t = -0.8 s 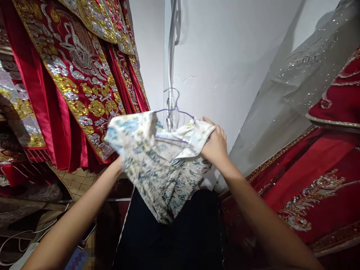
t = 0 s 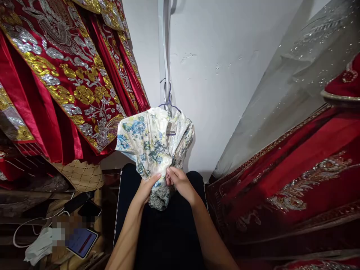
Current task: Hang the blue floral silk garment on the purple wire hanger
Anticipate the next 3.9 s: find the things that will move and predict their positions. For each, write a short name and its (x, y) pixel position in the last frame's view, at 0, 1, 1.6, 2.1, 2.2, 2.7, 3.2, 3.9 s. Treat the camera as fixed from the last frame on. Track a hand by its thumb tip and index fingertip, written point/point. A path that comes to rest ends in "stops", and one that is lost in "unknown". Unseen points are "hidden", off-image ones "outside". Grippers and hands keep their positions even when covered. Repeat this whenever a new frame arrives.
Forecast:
blue floral silk garment: (157, 150) (164, 150) (168, 158) (163, 156) (168, 155) (184, 165) (177, 161) (168, 163)
left hand: (160, 173)/(159, 166) (170, 175)/(168, 175) (172, 119)/(172, 114) (124, 134)/(129, 134) (138, 146)/(141, 147) (181, 156)/(181, 159) unknown
right hand: (167, 168)/(167, 178) (169, 146)/(169, 152) (175, 117)/(173, 123) (172, 153)/(171, 159) (175, 156)/(173, 163) (183, 154)/(176, 156) (176, 138)/(176, 135) (185, 132)/(186, 135)

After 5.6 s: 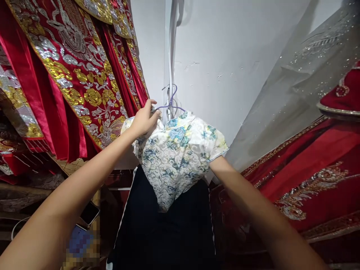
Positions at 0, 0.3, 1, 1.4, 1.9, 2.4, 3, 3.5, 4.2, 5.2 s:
blue floral silk garment: (174, 156) (174, 156) (156, 198) (137, 194) (166, 155) (165, 160) (164, 158) (163, 152) (165, 159) (170, 157)
purple wire hanger: (169, 109) (171, 112) (152, 131) (151, 122) (162, 103) (166, 112) stops
left hand: (157, 113)/(156, 106) (150, 120)/(146, 119) (160, 86)/(164, 114) (143, 74)/(154, 98) (140, 114)/(143, 115) (137, 126)/(142, 121) (151, 146)/(149, 135) (166, 168)/(166, 169) (162, 126)/(164, 119) (140, 155)/(141, 155)

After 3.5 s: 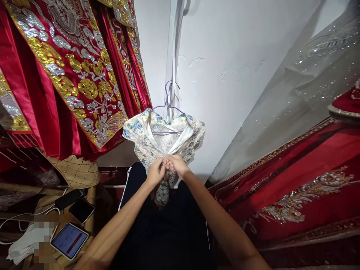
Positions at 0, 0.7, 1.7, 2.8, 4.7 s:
blue floral silk garment: (162, 150) (165, 158) (170, 156) (167, 164) (167, 162)
purple wire hanger: (168, 110) (168, 110) (168, 110) (168, 110) (140, 107)
left hand: (164, 167)/(165, 167) (163, 123)/(166, 116) (138, 153)/(139, 153) (140, 162)/(142, 159) (139, 118)/(145, 115)

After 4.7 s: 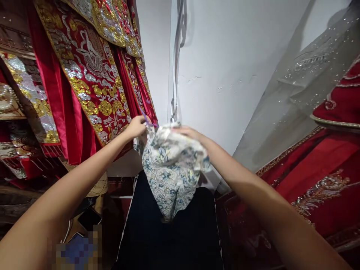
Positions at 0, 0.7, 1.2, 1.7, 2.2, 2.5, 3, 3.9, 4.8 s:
blue floral silk garment: (172, 169) (148, 169) (170, 159) (167, 160) (172, 158) (167, 157) (170, 164) (173, 182) (172, 170)
purple wire hanger: (147, 120) (169, 123) (174, 119) (176, 121) stops
right hand: (170, 130)/(167, 135) (180, 148)/(186, 128) (190, 145)/(189, 122) (170, 175)/(172, 187) (175, 168)/(173, 174) (181, 122)/(178, 127) (176, 143)/(176, 148) (179, 163)/(170, 167) (191, 146)/(189, 148)

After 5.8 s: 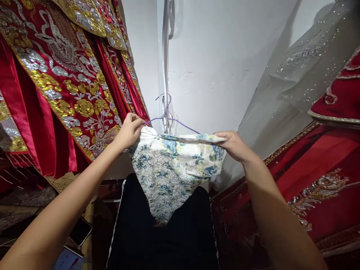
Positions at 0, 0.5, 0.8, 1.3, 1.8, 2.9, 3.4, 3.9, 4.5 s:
blue floral silk garment: (172, 169) (171, 162) (178, 160) (128, 218) (157, 157) (155, 164) (161, 159) (165, 161) (157, 162)
purple wire hanger: (166, 121) (164, 120) (183, 109) (139, 156) (160, 103) (158, 121) stops
left hand: (143, 126)/(146, 125) (142, 128)/(138, 128) (159, 116)/(159, 117) (160, 128)/(172, 145) (122, 151)/(137, 148) (143, 179)/(147, 178) (161, 182)/(163, 181) (164, 172)/(165, 170) (112, 127)/(115, 132)
right hand: (207, 141)/(207, 142) (210, 143)/(202, 140) (221, 132)/(215, 134) (163, 167)/(166, 137) (182, 125)/(186, 108) (167, 174)/(167, 183) (160, 177)/(160, 183) (165, 128)/(163, 133) (164, 153)/(167, 158)

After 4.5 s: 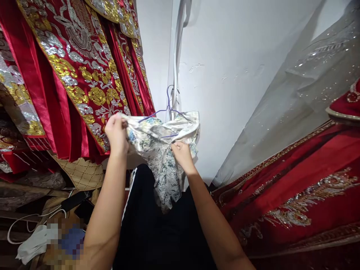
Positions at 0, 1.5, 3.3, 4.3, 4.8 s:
blue floral silk garment: (164, 154) (165, 168) (170, 159) (136, 191) (164, 146)
purple wire hanger: (168, 113) (168, 113) (169, 111) (164, 136) (174, 106)
left hand: (122, 117)/(125, 121) (142, 177)/(143, 171) (145, 117)/(144, 124) (188, 135)/(188, 122) unknown
right hand: (171, 146)/(173, 151) (184, 144)/(182, 144) (226, 121)/(206, 125) (181, 153)/(186, 132) (187, 136)/(195, 112)

